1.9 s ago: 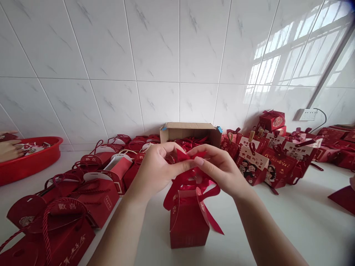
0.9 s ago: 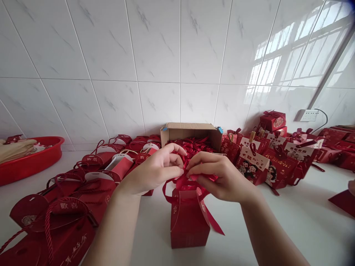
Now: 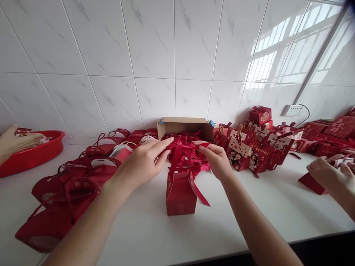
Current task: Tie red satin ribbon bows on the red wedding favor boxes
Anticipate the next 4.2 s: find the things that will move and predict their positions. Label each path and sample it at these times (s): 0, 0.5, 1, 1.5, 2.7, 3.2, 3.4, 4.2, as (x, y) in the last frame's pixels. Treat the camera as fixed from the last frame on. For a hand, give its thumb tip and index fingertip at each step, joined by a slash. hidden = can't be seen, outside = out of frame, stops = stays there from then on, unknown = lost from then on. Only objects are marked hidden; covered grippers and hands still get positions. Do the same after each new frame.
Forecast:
small red favor box: (181, 195) (181, 195) (181, 195) (181, 195) (181, 200) (182, 200) (181, 200) (182, 204)
red satin ribbon: (183, 155) (185, 173) (182, 184) (182, 184) (183, 187) (183, 185) (182, 186) (188, 177)
left hand: (168, 151)/(175, 140) (140, 171)/(137, 177) (132, 195)/(125, 206) (159, 187)/(156, 179) (180, 185)/(171, 189) (176, 179)/(164, 185) (174, 181)/(161, 188) (182, 173)/(183, 173)
right hand: (199, 147)/(195, 146) (222, 170)/(221, 175) (230, 187)/(235, 193) (213, 182)/(212, 171) (190, 185)/(198, 193) (196, 183)/(208, 187) (196, 184)/(208, 189) (192, 182)/(193, 176)

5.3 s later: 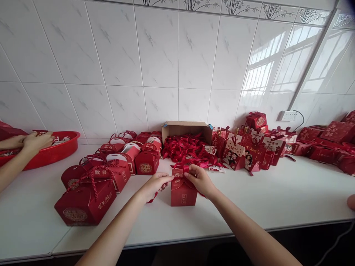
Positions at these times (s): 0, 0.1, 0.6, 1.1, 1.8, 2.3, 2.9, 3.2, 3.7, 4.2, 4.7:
small red favor box: (184, 191) (184, 192) (184, 194) (183, 194) (183, 196) (182, 197) (181, 198) (180, 200) (184, 204) stops
red satin ribbon: (181, 174) (181, 176) (180, 174) (186, 175) (184, 174) (183, 179) (185, 183) (186, 183) (181, 186) stops
left hand: (177, 175)/(167, 184) (176, 175)/(167, 183) (174, 176)/(173, 178) (187, 165)/(192, 164) (182, 175)/(178, 178) (180, 178)/(178, 180) (181, 177)/(181, 179) (182, 175)/(180, 171) (180, 182)/(183, 181) stops
right hand: (182, 173)/(186, 176) (182, 173)/(186, 176) (183, 174)/(182, 178) (182, 178)/(191, 184) (184, 174)/(190, 172) (183, 177)/(182, 178) (183, 178)/(183, 185) (183, 176)/(181, 182) (188, 178)/(184, 185) (191, 187)/(188, 176) (188, 181)/(183, 177)

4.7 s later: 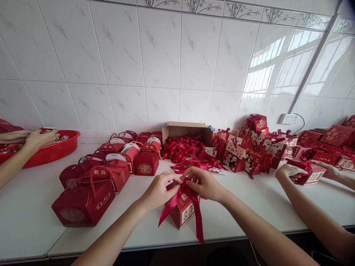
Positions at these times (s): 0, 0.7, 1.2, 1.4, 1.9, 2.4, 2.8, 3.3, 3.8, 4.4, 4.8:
right hand: (188, 183)/(183, 178) (191, 193)/(177, 195) (193, 194)/(177, 195) (195, 194)/(177, 194) (194, 194)/(177, 195) (194, 194)/(178, 198) stops

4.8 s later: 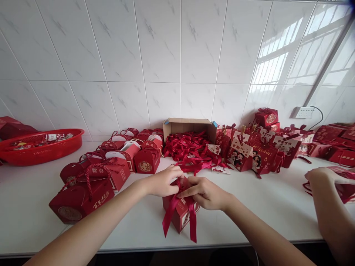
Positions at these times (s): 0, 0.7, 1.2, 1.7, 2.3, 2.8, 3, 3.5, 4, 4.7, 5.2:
red satin ribbon: (179, 195) (179, 199) (180, 196) (185, 194) stops
left hand: (176, 190)/(181, 186) (183, 192)/(180, 198) (184, 186)/(175, 188) (184, 189)/(173, 190) (185, 192)/(177, 194) (184, 193)/(181, 193) (182, 193)/(181, 192) (185, 187)/(179, 192) (186, 189)/(179, 194) (186, 190)/(180, 194) (187, 193)/(171, 193)
right hand: (193, 194)/(178, 201) (192, 197)/(178, 205) (194, 195)/(178, 204) (192, 192)/(194, 184) (192, 187)/(199, 176) (196, 193)/(197, 183) (200, 191)/(196, 182) (193, 191)/(191, 186) (192, 191)/(191, 189) (191, 190)/(186, 188) (195, 189)/(192, 185)

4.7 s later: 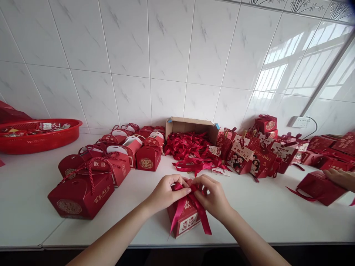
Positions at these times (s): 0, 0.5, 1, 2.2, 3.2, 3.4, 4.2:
left hand: (192, 189)/(185, 192) (193, 192)/(177, 191) (194, 186)/(177, 190) (187, 180)/(185, 188) (193, 190)/(189, 190) (192, 191)/(187, 195) (191, 190)/(186, 193)
right hand: (196, 188)/(191, 187) (199, 188)/(197, 184) (198, 186)/(197, 184) (198, 185)/(193, 182) (199, 186)/(196, 179) (200, 186)/(198, 181) (202, 187)/(197, 182)

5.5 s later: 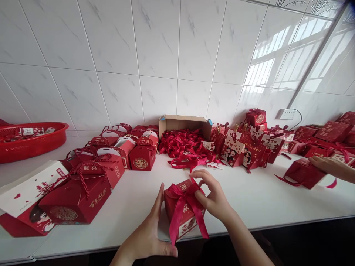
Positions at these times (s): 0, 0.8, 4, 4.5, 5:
small red favor box: (184, 210) (237, 181) (250, 175) stops
red satin ribbon: (184, 197) (235, 172) (254, 166) stops
left hand: (179, 248)/(161, 185) (177, 244)/(172, 194) (158, 244)/(180, 211) (158, 243)/(179, 211) (159, 240)/(177, 210)
right hand: (199, 191)/(190, 178) (233, 199)/(258, 188) unknown

